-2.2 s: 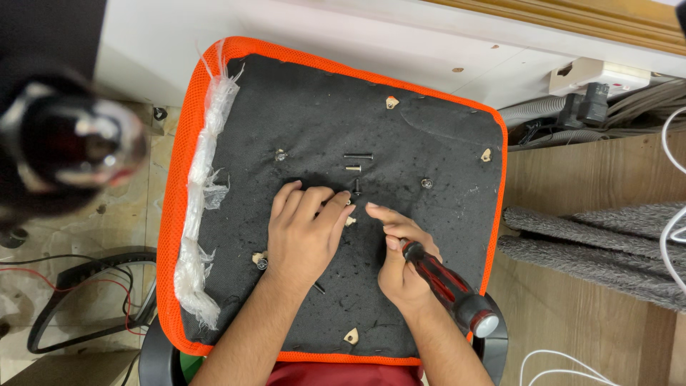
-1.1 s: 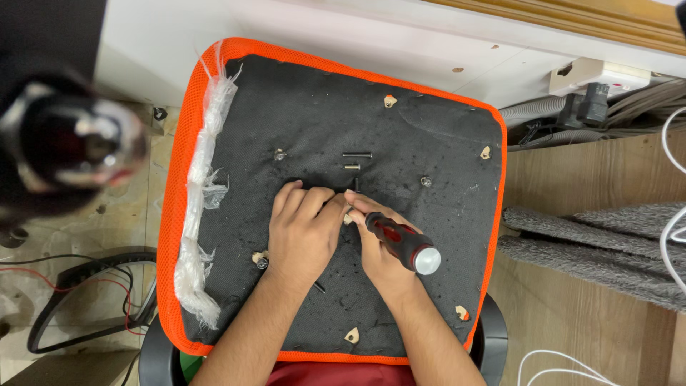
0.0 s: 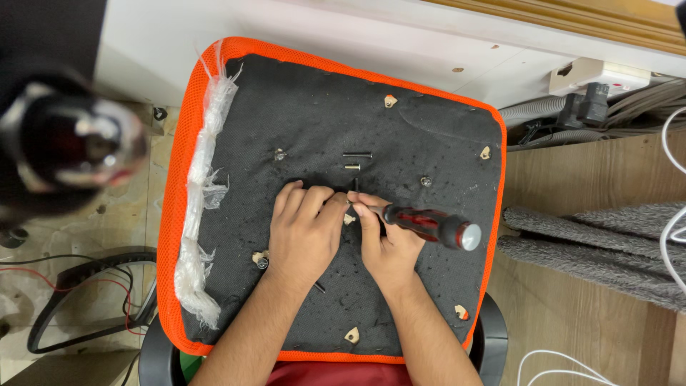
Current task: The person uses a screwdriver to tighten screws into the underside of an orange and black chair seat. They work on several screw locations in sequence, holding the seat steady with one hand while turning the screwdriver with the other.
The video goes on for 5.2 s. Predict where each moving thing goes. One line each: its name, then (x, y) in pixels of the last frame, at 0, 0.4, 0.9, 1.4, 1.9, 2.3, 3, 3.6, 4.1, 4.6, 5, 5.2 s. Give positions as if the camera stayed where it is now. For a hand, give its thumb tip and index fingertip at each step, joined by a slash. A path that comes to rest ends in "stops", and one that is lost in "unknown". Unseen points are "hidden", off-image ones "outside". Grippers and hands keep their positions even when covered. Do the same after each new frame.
red and black screwdriver: (418, 221) (407, 236) (411, 235) (415, 233) (426, 222) (417, 235) (356, 171) (336, 180) stops
right hand: (361, 203)/(359, 196) (357, 211)/(353, 201) (357, 206)/(356, 199) (356, 206)/(359, 200) (362, 209)/(359, 199) (357, 207)/(355, 200) (367, 217)/(369, 219) (357, 222)/(358, 222) stops

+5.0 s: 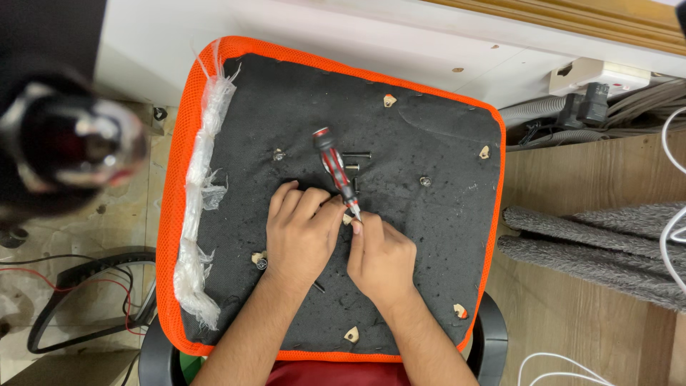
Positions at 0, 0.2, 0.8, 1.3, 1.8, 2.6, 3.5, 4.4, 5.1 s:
red and black screwdriver: (340, 176) (336, 176) (336, 176) (344, 178) (343, 177) (395, 234) (337, 182) (443, 285) (413, 255)
right hand: (359, 222)/(360, 218) (356, 220)/(358, 219) (355, 219)/(357, 220) (365, 225)/(363, 221) (365, 226)/(362, 222) (363, 233)/(356, 228) (354, 220)/(357, 214) (385, 242)/(388, 235) (362, 220)/(359, 210)

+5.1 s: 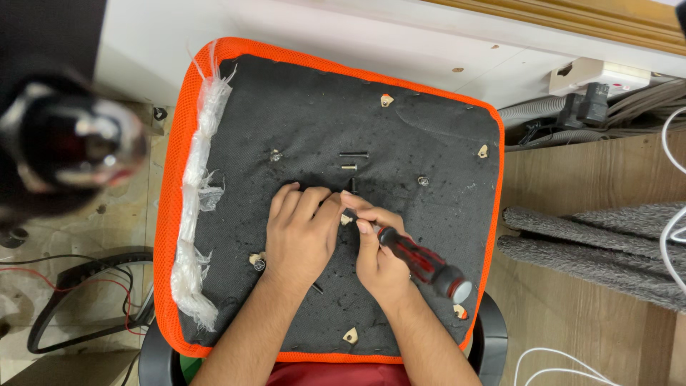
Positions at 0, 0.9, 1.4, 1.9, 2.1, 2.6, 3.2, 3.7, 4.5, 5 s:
red and black screwdriver: (413, 255) (391, 238) (403, 236) (402, 233) (399, 234) (402, 225) (399, 221) (396, 228) (429, 180) (343, 178)
right hand: (362, 220)/(358, 210) (340, 214)/(343, 207) (351, 207)/(353, 201) (346, 210)/(350, 204) (346, 208)/(349, 202) (350, 204)/(350, 200) (351, 206)/(352, 202) (345, 208)/(344, 204) (390, 216)/(384, 213) (360, 225)/(364, 225)

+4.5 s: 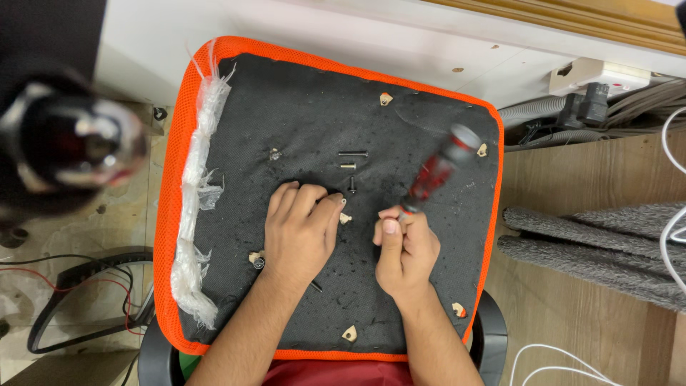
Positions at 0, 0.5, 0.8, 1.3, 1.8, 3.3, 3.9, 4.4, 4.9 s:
red and black screwdriver: (429, 179) (343, 178) (342, 175) (334, 181) (346, 180) (337, 182) (459, 258) (409, 254) (408, 249)
right hand: (390, 215)/(384, 213) (360, 224)/(364, 224) (361, 220)/(362, 216) (353, 224)/(358, 223) (361, 224)/(363, 224) (355, 225)/(361, 231) (390, 234)/(384, 227) (361, 218)/(353, 210) (356, 213)/(356, 204)

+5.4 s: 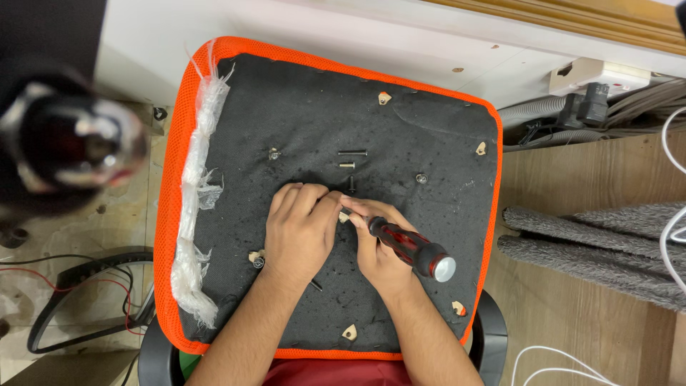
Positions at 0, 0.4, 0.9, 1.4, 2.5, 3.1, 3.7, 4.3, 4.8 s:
red and black screwdriver: (402, 241) (402, 238) (395, 228) (405, 224) (404, 231) (418, 223) (415, 240) (329, 181) (364, 171)
right hand: (353, 213)/(348, 206) (356, 210)/(352, 205) (341, 204)/(352, 200) (349, 204)/(348, 197) (346, 205)/(354, 202) (356, 204)/(355, 198) (347, 208)/(351, 205) (351, 217)/(356, 222) (386, 216)/(374, 224)

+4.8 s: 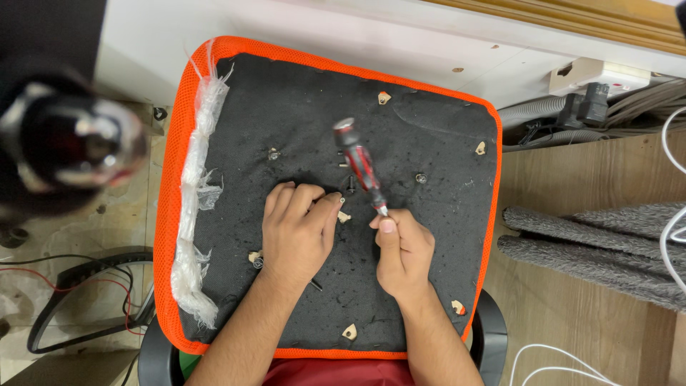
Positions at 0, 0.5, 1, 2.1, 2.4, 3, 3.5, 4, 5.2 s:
red and black screwdriver: (364, 172) (333, 180) (330, 180) (329, 181) (343, 179) (449, 238) (416, 249) (412, 250) (399, 238)
left hand: (341, 203)/(337, 195) (339, 204)/(337, 199) (336, 203)/(333, 204) (334, 203)/(330, 209) (340, 202)/(336, 201) (338, 206)/(334, 190) (340, 203)/(341, 195) (336, 202)/(338, 197) (347, 205)/(345, 194)
right hand: (386, 217)/(375, 224) (362, 218)/(364, 221) (354, 219)/(360, 225) (351, 221)/(358, 228) (362, 223)/(365, 226) (401, 228)/(396, 221) (365, 216)/(357, 207) (362, 216)/(355, 206) (364, 226)/(369, 200)

